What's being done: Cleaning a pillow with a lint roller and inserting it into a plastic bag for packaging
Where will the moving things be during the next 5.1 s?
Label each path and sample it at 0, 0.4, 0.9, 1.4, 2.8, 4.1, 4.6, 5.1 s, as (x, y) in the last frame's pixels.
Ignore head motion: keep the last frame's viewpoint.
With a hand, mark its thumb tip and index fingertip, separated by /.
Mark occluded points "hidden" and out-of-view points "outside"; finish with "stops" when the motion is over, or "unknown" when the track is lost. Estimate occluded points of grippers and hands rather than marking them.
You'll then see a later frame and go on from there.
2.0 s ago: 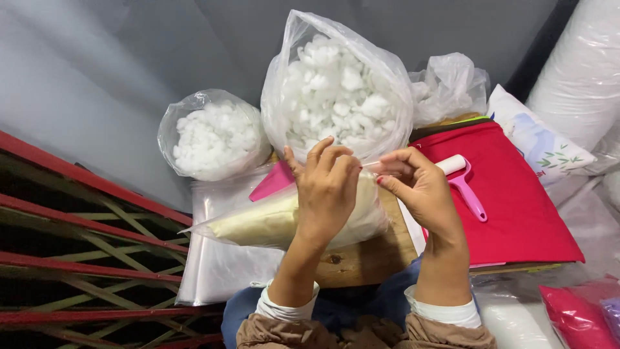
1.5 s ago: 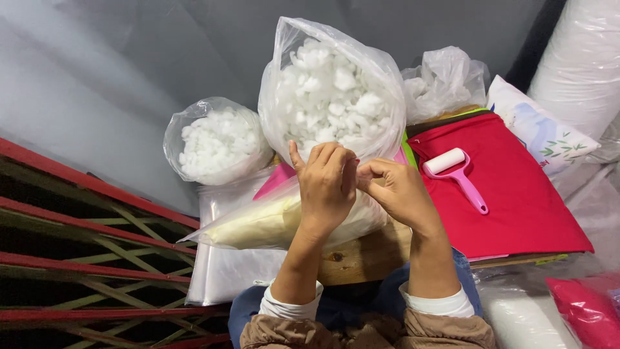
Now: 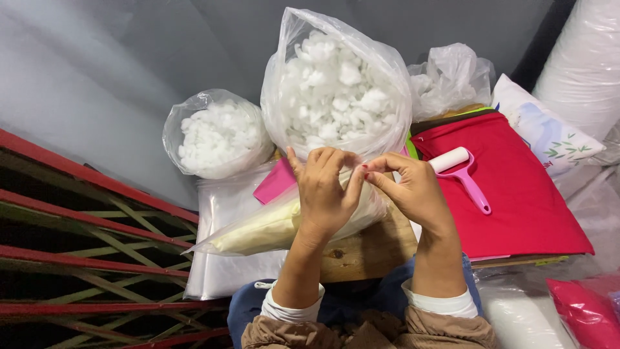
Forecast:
cream pillow in clear zip bag: (294, 219) (294, 222) (292, 223) (290, 223) (336, 206) (340, 234) (331, 239) (302, 275)
left hand: (362, 167)/(358, 165) (368, 164)/(360, 161) (367, 161)/(360, 169) (363, 167)/(357, 165) (320, 182)/(315, 188) (255, 234)/(253, 235) (315, 244)/(295, 225) (379, 230)/(376, 230)
right hand: (366, 177)/(367, 177) (367, 183)/(369, 187) (362, 182)/(371, 191) (364, 182)/(366, 185) (416, 141)/(419, 143) (413, 214)/(436, 173) (397, 218)/(405, 219) (367, 246)/(380, 252)

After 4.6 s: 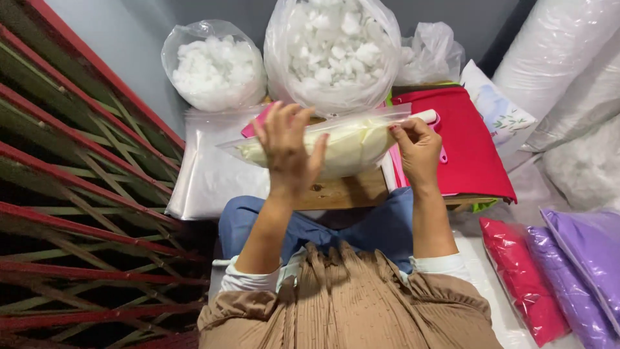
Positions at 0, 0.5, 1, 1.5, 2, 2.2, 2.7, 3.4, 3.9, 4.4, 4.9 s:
cream pillow in clear zip bag: (329, 145) (309, 159) (309, 159) (306, 160) (343, 140) (347, 137) (355, 139) (375, 141) (369, 140) (328, 129) (344, 149)
left hand: (323, 135)/(311, 110) (380, 126)/(378, 125) (377, 126)/(373, 127) (365, 125)/(361, 125) (302, 123)/(302, 125) (260, 128)/(258, 131) (293, 145)/(288, 144) (304, 146)/(305, 145) (290, 142)/(291, 142) (255, 124)/(252, 119) (287, 160)/(290, 154)
right hand: (390, 129)/(395, 131) (367, 140)/(376, 146) (366, 140)/(372, 145) (375, 123)/(374, 123) (420, 102)/(421, 104) (431, 96)/(433, 99) (322, 132)/(326, 130) (297, 138)/(298, 137) (302, 137)/(303, 136) (410, 102)/(412, 103) (375, 156)/(381, 145)

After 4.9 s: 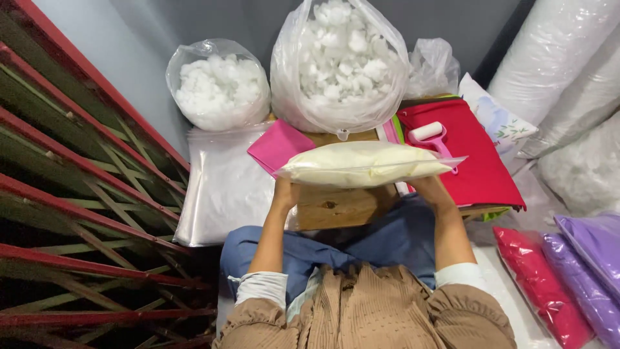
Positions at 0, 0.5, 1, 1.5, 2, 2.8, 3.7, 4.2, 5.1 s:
cream pillow in clear zip bag: (363, 165) (350, 174) (340, 183) (341, 191) (346, 185) (350, 175) (338, 177) (319, 156) outside
left hand: (303, 177)/(305, 170) (298, 157)/(288, 151) (342, 193)/(327, 174) (335, 166)/(319, 152) (295, 160)/(288, 163) (291, 205)/(299, 197) (330, 145)/(319, 131) (305, 170)/(290, 163) (609, 283)/outside
right hand: (398, 173)/(404, 161) (395, 143)/(411, 134) (345, 183)/(351, 162) (344, 166)/(352, 149) (384, 152)/(397, 152) (410, 203)/(392, 189) (338, 143)/(343, 127) (344, 164)/(344, 145) outside

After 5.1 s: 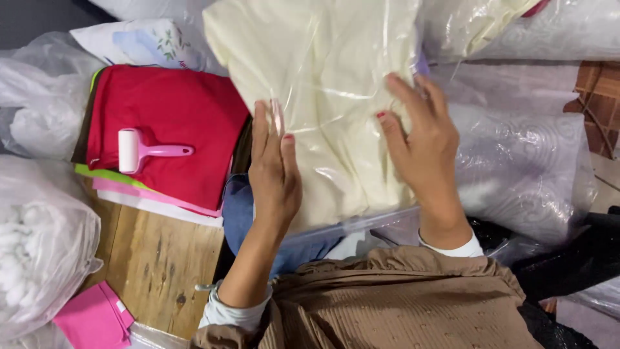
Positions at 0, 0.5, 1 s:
cream pillow in clear zip bag: (327, 105) (422, 37) (413, 19)
left hand: (286, 138)/(275, 105) (383, 11)/outside outside
right hand: (381, 111)/(392, 77) (475, 19)/outside outside

